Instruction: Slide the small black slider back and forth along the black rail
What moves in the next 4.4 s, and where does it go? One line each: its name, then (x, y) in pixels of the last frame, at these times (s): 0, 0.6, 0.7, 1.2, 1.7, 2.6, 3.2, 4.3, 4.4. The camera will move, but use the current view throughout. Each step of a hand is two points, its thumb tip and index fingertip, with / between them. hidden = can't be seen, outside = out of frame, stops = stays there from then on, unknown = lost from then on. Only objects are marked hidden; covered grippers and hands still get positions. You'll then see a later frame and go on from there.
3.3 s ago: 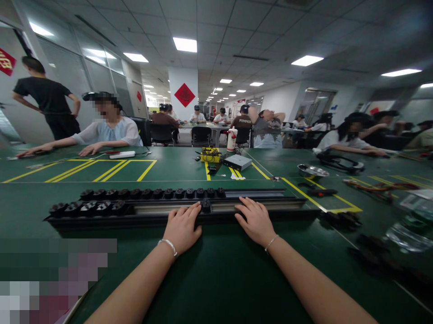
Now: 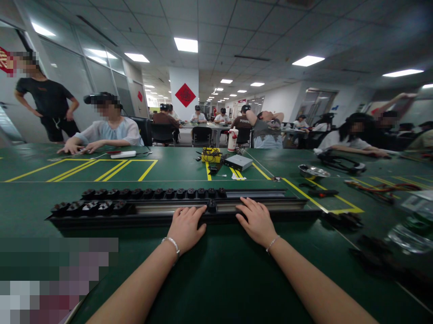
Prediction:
left hand: (204, 224)/(206, 208) (204, 223)/(207, 208) (204, 223)/(207, 208) (208, 221)/(208, 209) (209, 216)/(209, 208) stops

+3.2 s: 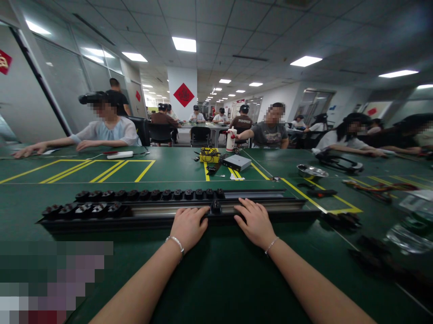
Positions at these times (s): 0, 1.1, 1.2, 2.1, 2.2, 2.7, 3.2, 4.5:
left hand: (206, 218)/(210, 209) (207, 219)/(211, 209) (207, 219)/(211, 209) (206, 220)/(211, 209) (206, 219)/(212, 209) (207, 221)/(213, 208) (211, 231)/(218, 213) (213, 230)/(219, 213)
right hand: (237, 215)/(234, 208) (229, 225)/(222, 213) stops

